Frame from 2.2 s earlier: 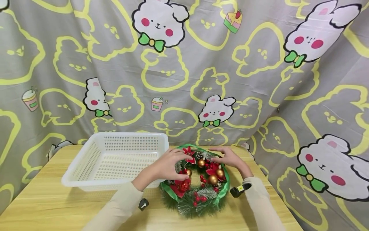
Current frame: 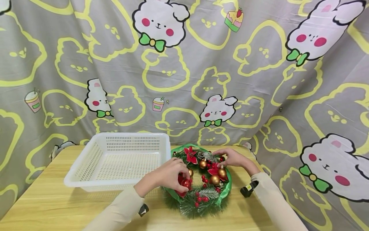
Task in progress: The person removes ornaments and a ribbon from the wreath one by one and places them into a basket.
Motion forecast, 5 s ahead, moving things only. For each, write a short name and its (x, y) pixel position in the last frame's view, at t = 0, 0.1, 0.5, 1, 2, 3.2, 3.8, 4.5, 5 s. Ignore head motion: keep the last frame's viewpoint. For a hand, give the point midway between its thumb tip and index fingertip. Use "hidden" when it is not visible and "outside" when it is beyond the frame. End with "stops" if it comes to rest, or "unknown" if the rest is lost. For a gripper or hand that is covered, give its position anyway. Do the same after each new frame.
shiny red ball ornament: (186, 184) (186, 183) (186, 183) (186, 183) (186, 174) (154, 136) (152, 140) (150, 147) (150, 149)
left hand: (188, 188) (188, 187) (188, 187) (187, 188) (187, 177) (156, 138) (152, 141) (151, 149) (150, 152)

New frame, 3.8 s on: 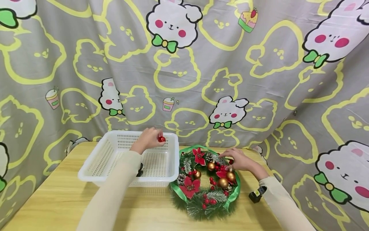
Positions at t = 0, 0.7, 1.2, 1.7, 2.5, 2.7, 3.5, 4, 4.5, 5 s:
shiny red ball ornament: (161, 139) (160, 147) (159, 148) (157, 151) stops
left hand: (162, 141) (160, 149) (159, 151) (158, 152) (159, 148) (162, 146) (186, 142) (209, 161) (224, 177) (227, 185)

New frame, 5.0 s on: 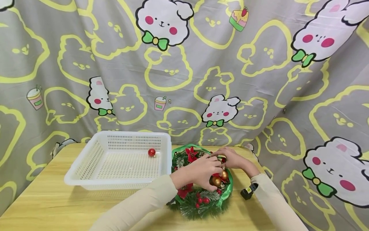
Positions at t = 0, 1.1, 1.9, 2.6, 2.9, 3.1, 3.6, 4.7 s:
gold ball ornament: (216, 182) (215, 176) (211, 165) (192, 143) (176, 134) (165, 130) (146, 130) (143, 147)
left hand: (220, 183) (217, 179) (213, 168) (193, 146) (177, 136) (165, 132) (145, 133) (143, 150)

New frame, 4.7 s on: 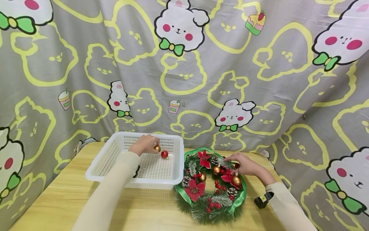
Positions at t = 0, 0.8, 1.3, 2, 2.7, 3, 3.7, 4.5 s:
left hand: (156, 151) (155, 152) (155, 151) (160, 142) (194, 138) (215, 155) (237, 176) (239, 180)

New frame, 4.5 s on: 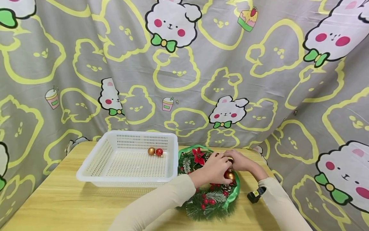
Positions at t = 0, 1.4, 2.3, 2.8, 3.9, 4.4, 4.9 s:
gold ball ornament: (229, 176) (224, 174) (214, 167) (209, 162) (180, 135) (162, 131) (151, 136)
left hand: (232, 176) (224, 178) (215, 169) (210, 163) (180, 136) (162, 133) (150, 137)

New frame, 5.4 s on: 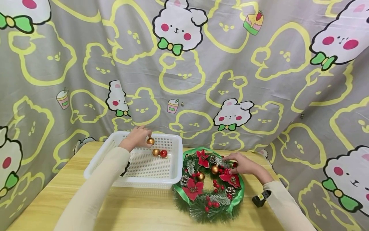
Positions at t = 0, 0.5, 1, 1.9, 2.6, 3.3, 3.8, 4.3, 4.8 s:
gold ball ornament: (150, 141) (149, 145) (148, 149) (143, 152) stops
left hand: (150, 142) (148, 147) (147, 149) (147, 152) (148, 149) (159, 141) (175, 137) (200, 144) (218, 155)

